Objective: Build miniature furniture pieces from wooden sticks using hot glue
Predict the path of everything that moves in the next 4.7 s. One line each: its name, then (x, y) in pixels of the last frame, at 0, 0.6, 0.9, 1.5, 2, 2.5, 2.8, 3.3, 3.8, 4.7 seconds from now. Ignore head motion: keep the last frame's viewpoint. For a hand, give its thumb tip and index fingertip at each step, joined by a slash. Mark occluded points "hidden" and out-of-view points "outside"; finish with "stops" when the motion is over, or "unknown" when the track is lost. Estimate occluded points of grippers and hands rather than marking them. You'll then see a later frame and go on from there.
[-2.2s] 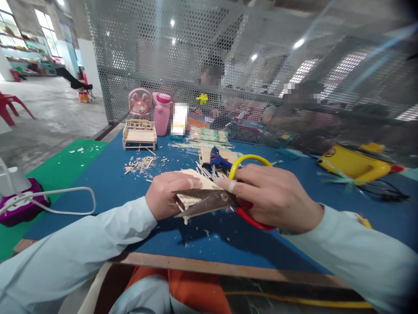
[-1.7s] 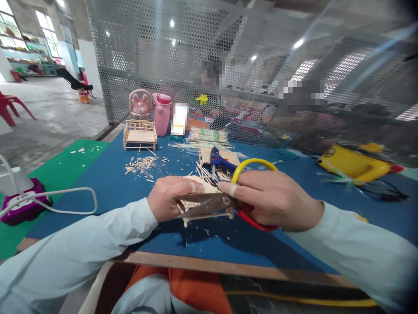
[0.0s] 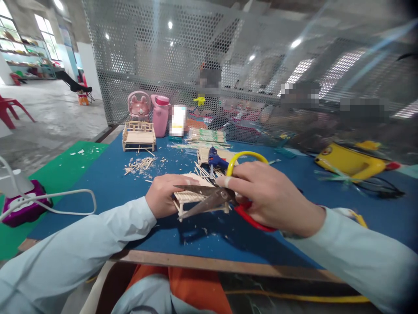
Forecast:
wooden stick platform with legs: (197, 192) (198, 193) (198, 196) (201, 196) (192, 182) (198, 164) (202, 184) (193, 171) (185, 176) (182, 173)
red and yellow handled scissors: (230, 194) (237, 196) (233, 196) (235, 195) (224, 169) (227, 157) (222, 182) (229, 165) (215, 175) (222, 177)
left hand: (200, 200)/(203, 192) (201, 203)/(202, 191) (201, 206)/(202, 195) (200, 205)/(203, 195) (190, 186)/(194, 181) (191, 197)/(205, 175) (194, 191)/(195, 169) (188, 173)/(182, 167) (192, 181)/(182, 170) (187, 180)/(178, 167)
right hand: (236, 188)/(222, 187) (246, 189)/(227, 187) (239, 190)/(223, 189) (244, 185)/(227, 189) (210, 166)/(212, 172) (208, 167)/(207, 153) (210, 192)/(202, 175) (214, 168)/(219, 156) (201, 182)/(205, 165) (214, 185)/(213, 170)

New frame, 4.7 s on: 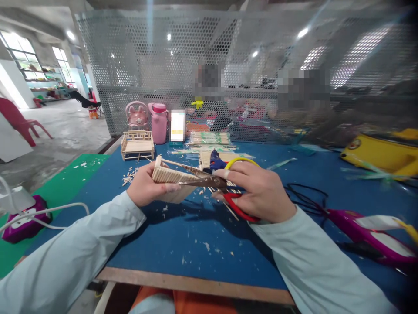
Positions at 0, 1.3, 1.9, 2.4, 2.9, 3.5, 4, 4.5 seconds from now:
wooden stick platform with legs: (176, 181) (177, 181) (180, 183) (180, 182) (181, 182) (174, 194) (174, 195) (192, 196)
red and yellow handled scissors: (221, 183) (218, 183) (219, 185) (219, 187) (220, 190) (287, 172) (294, 222) (280, 191)
left hand: (182, 188)/(173, 175) (181, 188)/(172, 177) (185, 191)/(179, 176) (181, 193)/(173, 183) (183, 192)/(181, 178) (176, 178)/(177, 175) (174, 178)/(176, 175) (180, 187)/(177, 197)
right hand: (213, 193)/(211, 176) (225, 182)/(214, 175) (221, 187)/(209, 179) (223, 185)/(210, 176) (219, 188)/(207, 181) (267, 183)/(281, 170) (288, 213)/(282, 218) (242, 208)/(251, 213)

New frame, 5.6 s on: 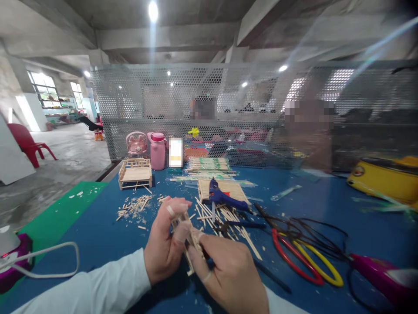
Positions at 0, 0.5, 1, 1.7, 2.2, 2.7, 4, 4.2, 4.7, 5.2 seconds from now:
wooden stick platform with legs: (189, 242) (194, 222) (196, 203) (198, 202) (176, 209) (201, 196) (166, 192) (168, 195) (188, 222) (204, 226)
left hand: (184, 223)/(188, 207) (168, 201)/(180, 200) unknown
right hand: (193, 243)/(195, 255) (211, 226)/(201, 209) (214, 213)/(207, 196) (213, 213)/(210, 200) (199, 224)/(193, 218) (222, 211)/(212, 203) (233, 206)/(229, 198) (234, 198)/(230, 196) (238, 227)/(215, 194) (207, 225)/(205, 221)

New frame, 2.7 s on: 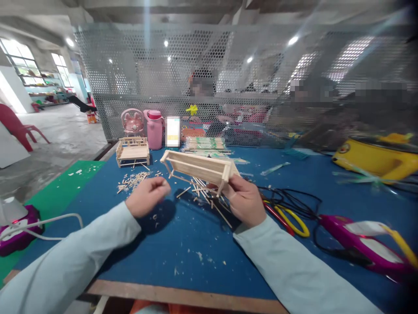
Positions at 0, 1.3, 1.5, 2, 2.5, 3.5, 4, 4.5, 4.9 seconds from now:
wooden stick platform with legs: (198, 168) (164, 167) (166, 169) (186, 190) (200, 193) (203, 177) (233, 163) (217, 172) (205, 178)
blue hot glue gun: hidden (220, 172) (219, 168) (221, 163) stops
left hand: (175, 188)/(171, 197) (141, 159)/(155, 167) (145, 161)/(156, 169) (161, 177)/(171, 181) (157, 173)/(179, 182) (208, 216)/(202, 205) (181, 183)/(176, 207) (181, 181)/(177, 186) (192, 191)/(182, 199)
right hand: (218, 180)/(209, 175) (228, 179)/(224, 173) (228, 173)/(225, 171) (231, 195)/(212, 168) (203, 192)/(201, 190) (207, 180)/(200, 174) (222, 174)/(217, 165) unknown

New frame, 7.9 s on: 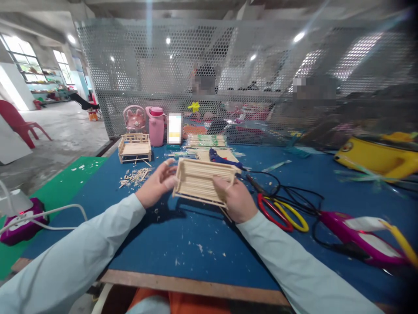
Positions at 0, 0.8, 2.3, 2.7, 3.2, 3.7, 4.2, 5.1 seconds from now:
wooden stick platform with legs: (204, 182) (174, 171) (181, 179) (183, 187) (189, 192) (190, 193) (184, 179) (181, 175)
dark-handled cutting pliers: (229, 195) (234, 193) hidden (246, 199) stops
left hand: (179, 177)/(176, 163) (169, 169)/(167, 164) (173, 174)/(170, 168) (178, 179)/(171, 174) (180, 185)/(173, 183) (179, 199)/(183, 197) (185, 182)/(177, 168) (179, 178)/(174, 163)
right hand: (212, 176)/(208, 173) (232, 199)/(233, 202) (213, 172)/(204, 167) (193, 192)/(197, 177) (199, 184)/(201, 179) (207, 181)/(197, 175) (203, 181)/(206, 167) (220, 173)/(215, 174)

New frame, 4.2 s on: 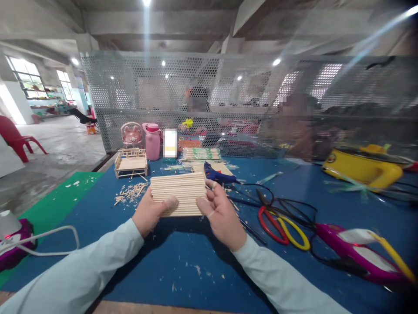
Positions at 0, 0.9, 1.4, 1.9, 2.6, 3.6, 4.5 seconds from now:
wooden stick platform with legs: (179, 194) (175, 191) (175, 205) (178, 211) (183, 214) (177, 210) (185, 225)
dark-handled cutting pliers: (244, 215) (244, 215) (244, 215) (244, 215) (244, 215) (244, 215) (234, 205)
left hand: (179, 198)/(172, 184) (173, 194)/(169, 178) (174, 201)/(169, 199) (159, 190)/(146, 208) (181, 240)/(178, 208) (171, 234)/(186, 233) (171, 205)/(173, 209)
right hand: (196, 196)/(200, 182) (212, 188)/(208, 189) (207, 185)/(209, 202) (200, 194)/(204, 198) (206, 191)/(201, 198) (192, 229)/(201, 230) (232, 210)/(237, 216)

